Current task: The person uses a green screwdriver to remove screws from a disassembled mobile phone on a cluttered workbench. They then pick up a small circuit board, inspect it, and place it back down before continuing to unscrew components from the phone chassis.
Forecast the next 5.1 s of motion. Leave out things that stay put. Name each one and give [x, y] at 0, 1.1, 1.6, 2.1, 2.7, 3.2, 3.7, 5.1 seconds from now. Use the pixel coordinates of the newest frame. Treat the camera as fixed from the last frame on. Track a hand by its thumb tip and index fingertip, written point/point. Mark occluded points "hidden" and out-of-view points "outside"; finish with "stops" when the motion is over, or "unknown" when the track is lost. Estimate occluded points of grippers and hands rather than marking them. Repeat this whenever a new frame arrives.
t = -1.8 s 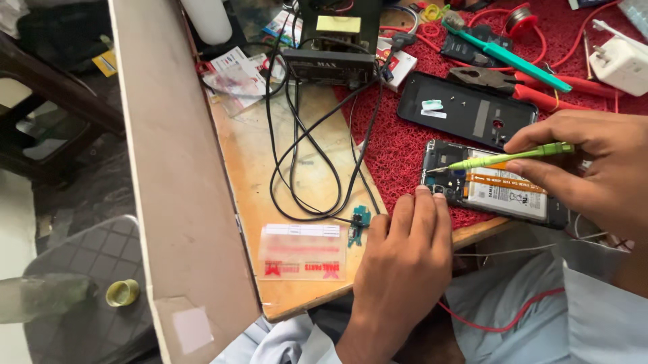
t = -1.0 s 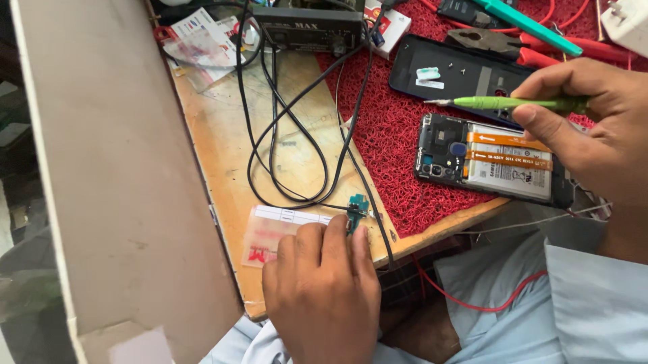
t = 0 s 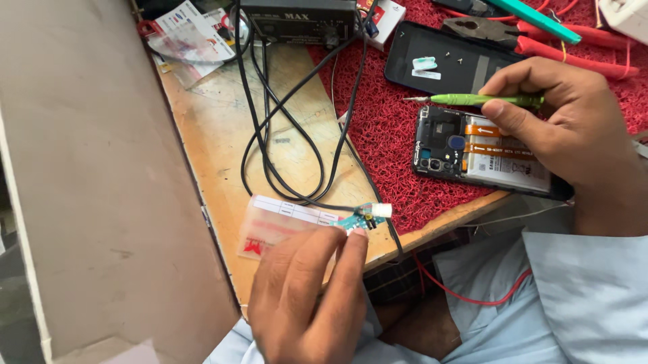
small teal circuit board: [354, 222] [457, 277] [462, 282] [467, 295] [465, 293] [455, 288] [385, 237] [344, 227]
left hand: [349, 250]/[351, 228] [432, 283]/[429, 271] [439, 293]/[433, 285] [439, 300]/[441, 292] [443, 300]/[425, 289] [431, 276]/[408, 275] [386, 266]/[348, 215] [352, 249]/[331, 239]

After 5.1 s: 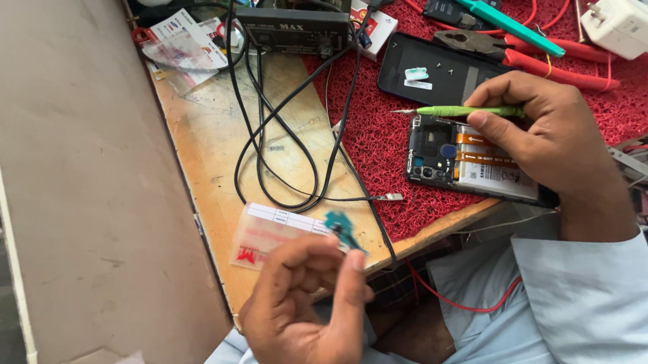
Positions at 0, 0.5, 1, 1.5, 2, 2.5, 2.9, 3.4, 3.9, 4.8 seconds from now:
green screwdriver: [458, 111] [459, 110] [464, 111] outside outside outside outside outside outside outside
small teal circuit board: [343, 233] [306, 234] [304, 239] hidden hidden hidden hidden hidden hidden hidden
white charger adapter: [616, 27] [616, 27] [616, 27] outside outside outside outside outside outside outside
left hand: [351, 254]/[331, 244] [308, 249]/[282, 242] [449, 240]/[425, 202] [435, 241]/[411, 186] [423, 242]/[399, 193] [430, 241]/[408, 189] [428, 236]/[408, 187] [427, 231]/[410, 187] [424, 232]/[411, 187] [421, 237]/[409, 191]
right hand: [472, 121]/[470, 107] [474, 121]/[474, 108] [480, 123]/[476, 112] outside outside outside outside outside outside outside

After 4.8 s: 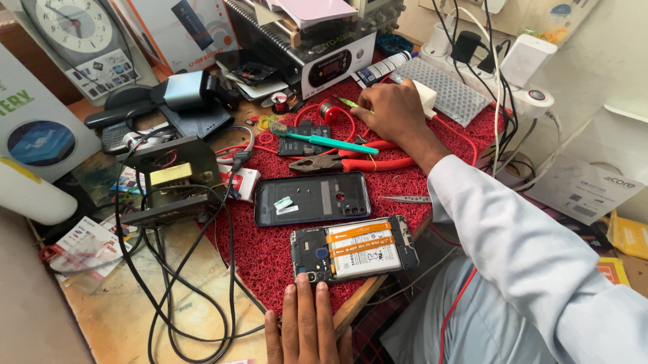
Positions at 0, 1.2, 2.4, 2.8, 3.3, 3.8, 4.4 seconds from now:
green screwdriver: [351, 104] [357, 109] [365, 73] [382, 66] [386, 77] [403, 53] [424, 60]
white charger adapter: [426, 97] [422, 97] [381, 112] stops
red charging cable: hidden hidden [358, 115] [358, 115] [358, 115] [358, 115] [390, 111]
white cable: [360, 132] [360, 132] [360, 132] [360, 132] [360, 132] [385, 123] [398, 150]
left hand: [345, 323]/[318, 287] [344, 324]/[319, 287] [346, 318]/[324, 285] [345, 313]/[325, 282] [343, 314]/[323, 283] [344, 301]/[328, 288] [343, 298]/[334, 291]
right hand: [351, 112]/[364, 109] [346, 115]/[366, 112] [363, 87]/[374, 66] [389, 77]/[387, 61] [399, 98]/[382, 79] [389, 72]/[388, 65] [418, 81]/[414, 92]

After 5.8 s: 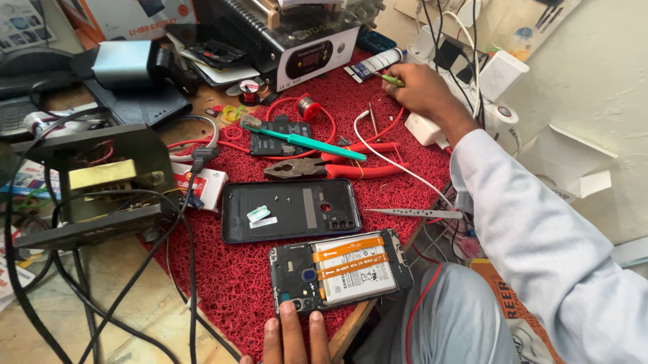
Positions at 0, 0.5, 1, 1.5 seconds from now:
green screwdriver: [391, 80] [390, 84] [412, 65] [432, 61]
red charging cable: [395, 121] [394, 127] [398, 101] [383, 101]
right hand: [386, 91]/[386, 86] [385, 93]/[386, 89] [400, 63]/[405, 56] [404, 70]/[398, 78]

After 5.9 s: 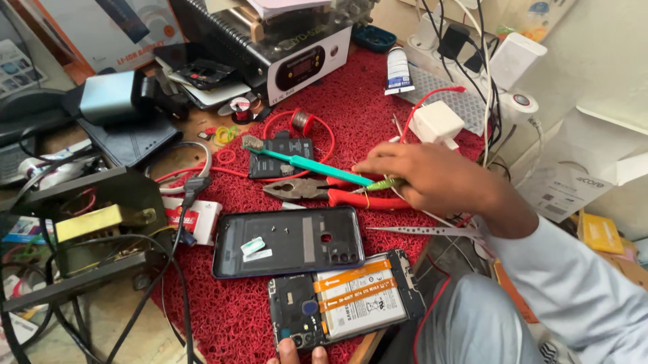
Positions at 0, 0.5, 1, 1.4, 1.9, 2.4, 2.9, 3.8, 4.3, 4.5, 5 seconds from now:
green screwdriver: [381, 185] [384, 180] [371, 139] [422, 163] [312, 244] [320, 233] [329, 201] [324, 200] [324, 200] [327, 205] [341, 323]
right hand: [401, 183]/[356, 169] [397, 189]/[359, 172] [380, 158]/[365, 135] [428, 204]/[405, 159] [319, 253]/[311, 246] [333, 239]/[319, 232] [335, 205]/[321, 198] [330, 201]/[316, 194] [327, 200]/[315, 195] [334, 208]/[321, 202] [355, 325]/[338, 323]

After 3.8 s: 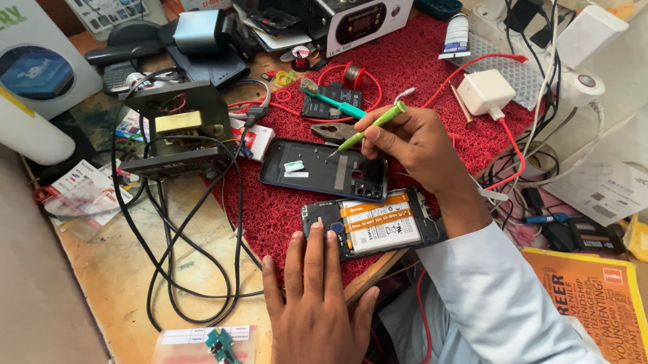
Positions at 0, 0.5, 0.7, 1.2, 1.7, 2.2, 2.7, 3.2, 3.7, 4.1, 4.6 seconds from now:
green screwdriver: [367, 131] [366, 132] [369, 133] [367, 217] [363, 238] [365, 236] [372, 231] [376, 231] [378, 230] [381, 226] [382, 225]
left hand: [374, 290]/[325, 236] [374, 289]/[324, 235] [374, 287]/[323, 234] [328, 279]/[282, 257] [298, 275]/[283, 272] [301, 273]/[289, 272] [310, 273]/[298, 267] [316, 274]/[302, 268] stops
right hand: [371, 132]/[360, 126] [369, 131]/[359, 127] [375, 135]/[363, 130] [377, 219]/[364, 217] [382, 239]/[370, 238] [379, 241]/[368, 236] [384, 234]/[375, 230] [382, 234]/[377, 228] [386, 230]/[380, 227] [389, 215]/[376, 211] [387, 217]/[379, 213]

